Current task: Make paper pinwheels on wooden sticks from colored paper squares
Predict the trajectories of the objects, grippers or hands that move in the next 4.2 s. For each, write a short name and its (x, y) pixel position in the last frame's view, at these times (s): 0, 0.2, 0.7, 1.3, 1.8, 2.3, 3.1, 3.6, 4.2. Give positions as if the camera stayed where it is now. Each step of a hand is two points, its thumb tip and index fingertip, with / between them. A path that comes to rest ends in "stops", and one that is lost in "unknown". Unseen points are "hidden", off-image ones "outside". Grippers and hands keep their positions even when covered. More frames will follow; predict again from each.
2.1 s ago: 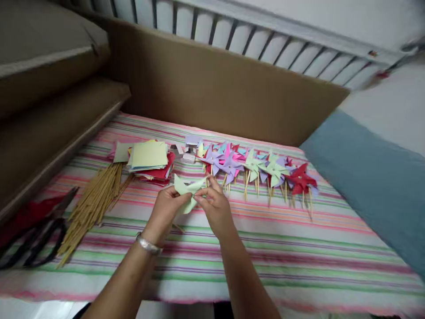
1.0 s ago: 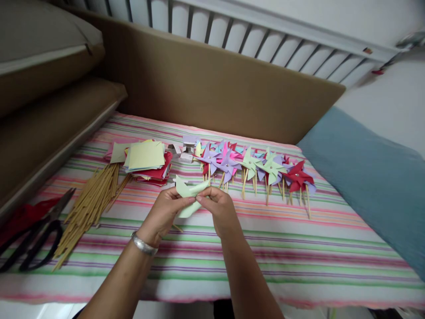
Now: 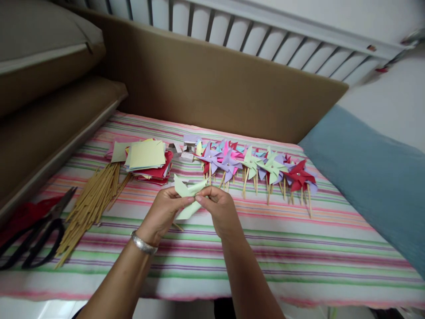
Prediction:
light green paper pinwheel: (191, 195) (190, 195) (173, 188) (160, 182) (207, 204) (203, 204) stops
wooden stick: (176, 226) (176, 226) (176, 226) (187, 208) (200, 188) stops
left hand: (197, 197)/(196, 189) (196, 196)/(196, 188) (175, 187)/(175, 180) (162, 182)/(162, 174) (199, 199)/(204, 200) (195, 198)/(200, 197) stops
right hand: (196, 197)/(199, 197) (196, 196)/(198, 197) (193, 193)/(196, 174) (179, 200)/(178, 202) (203, 193)/(203, 193) (202, 194)/(198, 193) stops

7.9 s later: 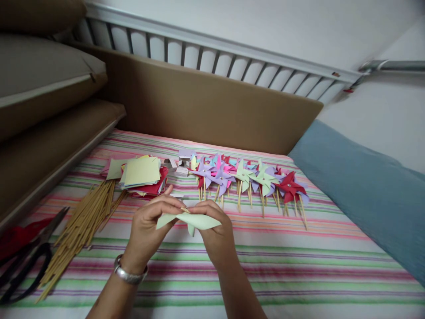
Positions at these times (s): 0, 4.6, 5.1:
light green paper pinwheel: (190, 221) (302, 196) (301, 198)
left hand: (182, 215)/(184, 216) (153, 256)/(153, 240) (153, 262)/(158, 251)
right hand: (192, 216)/(187, 213) (309, 220)/(309, 219) (214, 222)/(208, 221)

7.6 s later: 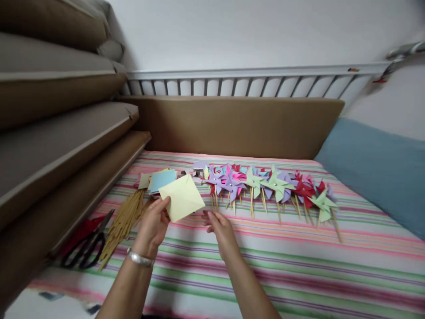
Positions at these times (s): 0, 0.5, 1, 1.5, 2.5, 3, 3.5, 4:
pale yellow paper square: (182, 197) (186, 202) (187, 206) (185, 204) (183, 203) (180, 202) (177, 199) (181, 199)
left hand: (171, 196)/(173, 192) (172, 195)/(179, 194) (184, 202)/(188, 200) (182, 202)/(183, 198) (182, 200)/(182, 197) (179, 199)/(178, 195) (177, 199)/(177, 196) (181, 201)/(181, 197)
right hand: (210, 211)/(204, 213) (195, 203)/(197, 208) (196, 205)/(198, 211) (202, 198)/(199, 205) (200, 202)/(200, 203) (204, 202)/(203, 199) (187, 215)/(179, 213) (184, 216)/(180, 215)

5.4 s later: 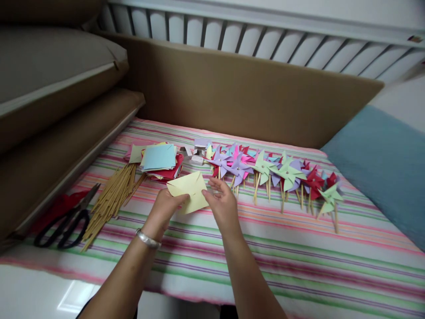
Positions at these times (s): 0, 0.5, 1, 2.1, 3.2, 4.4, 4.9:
pale yellow paper square: (188, 192) (197, 197) (178, 187) (188, 194) (200, 212) (200, 197) (185, 190)
left hand: (193, 196)/(191, 186) (197, 197)/(197, 193) (178, 187)/(178, 183) (193, 196)/(194, 193) (197, 215)/(199, 216) (203, 196)/(203, 192) (185, 188)/(184, 186)
right hand: (202, 191)/(207, 180) (198, 196)/(202, 183) (199, 194)/(200, 179) (193, 197)/(194, 199) (198, 209)/(198, 184) (202, 192)/(211, 179) (205, 194)/(202, 183)

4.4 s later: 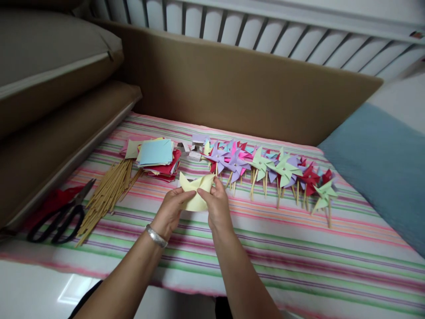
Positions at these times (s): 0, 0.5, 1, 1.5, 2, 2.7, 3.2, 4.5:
pale yellow paper square: (196, 192) (181, 185) (181, 185) (189, 189) (190, 190) (189, 223) outside hidden
left hand: (199, 191)/(200, 187) (182, 183)/(180, 181) (182, 185)/(182, 182) (193, 191)/(192, 188) (193, 192)/(192, 191) (189, 224)/(190, 222) outside unknown
right hand: (198, 188)/(208, 174) (201, 190)/(198, 178) (191, 198)/(186, 199) (194, 193)/(193, 194) (194, 193)/(194, 195) (198, 220)/(201, 203) outside/(198, 318) unknown

